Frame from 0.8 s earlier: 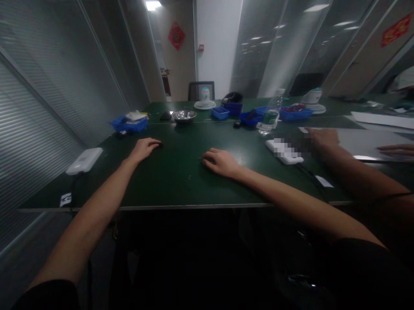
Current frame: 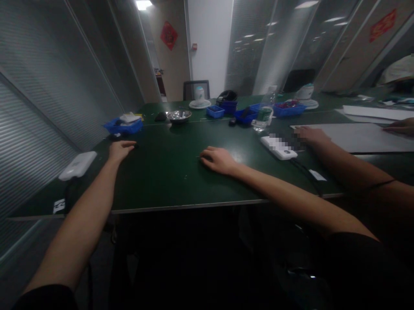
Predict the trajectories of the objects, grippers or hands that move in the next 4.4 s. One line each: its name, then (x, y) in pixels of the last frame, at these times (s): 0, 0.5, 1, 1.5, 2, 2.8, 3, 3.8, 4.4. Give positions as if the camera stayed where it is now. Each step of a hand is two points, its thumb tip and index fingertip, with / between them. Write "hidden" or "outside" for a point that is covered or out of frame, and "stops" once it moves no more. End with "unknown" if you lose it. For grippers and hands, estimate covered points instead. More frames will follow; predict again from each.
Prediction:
small black cap: (136, 145) (138, 145) (185, 156) (191, 161) (192, 161) (192, 160) (192, 161) (191, 160) (161, 147)
left hand: (134, 148)/(134, 143) (135, 147)/(136, 144) (181, 157)/(186, 153) (189, 160)/(193, 159) (190, 161)/(195, 160) (190, 162)/(195, 161) (190, 162)/(195, 162) (188, 161)/(196, 159) (162, 147)/(165, 146)

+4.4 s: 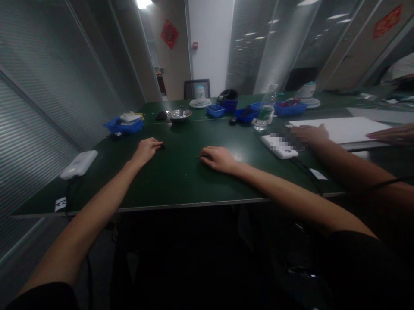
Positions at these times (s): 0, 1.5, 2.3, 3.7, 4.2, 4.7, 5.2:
small black cap: (162, 146) (153, 145) (191, 161) (153, 147) (144, 147) (162, 149) (191, 159)
left hand: (162, 146)/(165, 145) (154, 147)/(155, 144) (189, 162)/(194, 159) (152, 149)/(156, 146) (145, 148)/(146, 146) (163, 150)/(165, 146) (192, 165)/(196, 155)

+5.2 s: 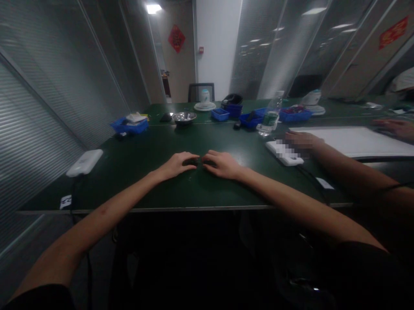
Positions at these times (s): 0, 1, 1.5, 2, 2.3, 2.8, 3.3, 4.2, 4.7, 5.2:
small black cap: (195, 162) (197, 163) (197, 165) (197, 164) (197, 164) (197, 164) (198, 164) (166, 149) (166, 148) (162, 149)
left hand: (196, 168)/(201, 158) (194, 166)/(200, 161) (193, 166)/(197, 164) (193, 165)/(195, 165) (194, 166)/(196, 163) (193, 166)/(196, 163) (194, 166)/(199, 162) (166, 150)/(165, 147) (165, 149)/(165, 145) (161, 150)/(163, 147)

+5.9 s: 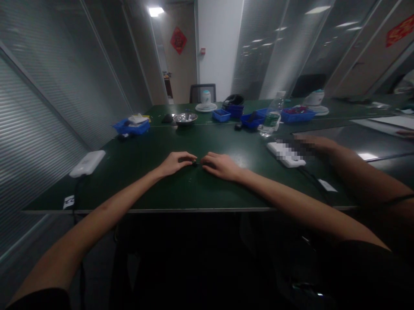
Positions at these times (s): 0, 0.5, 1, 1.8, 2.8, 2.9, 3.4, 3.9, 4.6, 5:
small black cap: (194, 162) (197, 164) (196, 162) (162, 148) (145, 147) (144, 147) (153, 147) (192, 162) (197, 165) (197, 164)
left hand: (192, 164)/(197, 160) (195, 166)/(199, 160) (195, 165)/(202, 157) (160, 149)/(163, 146) (144, 148)/(147, 144) (144, 148)/(147, 145) (152, 149)/(154, 147) (190, 163)/(192, 160) (194, 166)/(199, 164) (195, 166)/(199, 163)

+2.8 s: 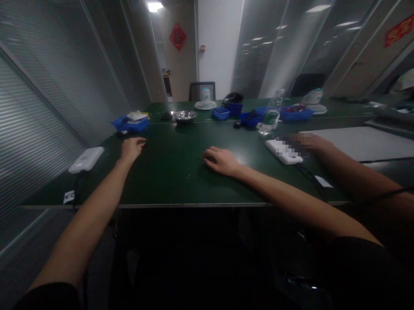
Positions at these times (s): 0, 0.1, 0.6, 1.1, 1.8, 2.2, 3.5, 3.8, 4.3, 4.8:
small black cap: (144, 144) (143, 144) (152, 144) (191, 158) (196, 161) (196, 160) (142, 144) (172, 150) (194, 160) (196, 162)
left hand: (143, 145)/(146, 141) (143, 145)/(146, 141) (151, 146)/(153, 144) (189, 159)/(191, 157) (193, 163)/(198, 161) (194, 162)/(198, 159) (146, 146)/(147, 144) (171, 150)/(173, 149) (192, 161)/(196, 158) (194, 163)/(199, 160)

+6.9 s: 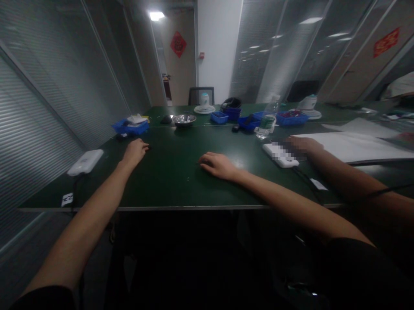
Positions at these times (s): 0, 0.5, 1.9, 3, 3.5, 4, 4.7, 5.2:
small black cap: (148, 147) (154, 147) (193, 164) (195, 163) (141, 147) (139, 148) (188, 164) (194, 164)
left hand: (149, 148)/(149, 148) (156, 148)/(157, 149) (191, 163)/(196, 163) (192, 165)/(200, 159) (141, 149)/(143, 145) (138, 149)/(140, 146) (186, 165)/(189, 161) (192, 166)/(196, 164)

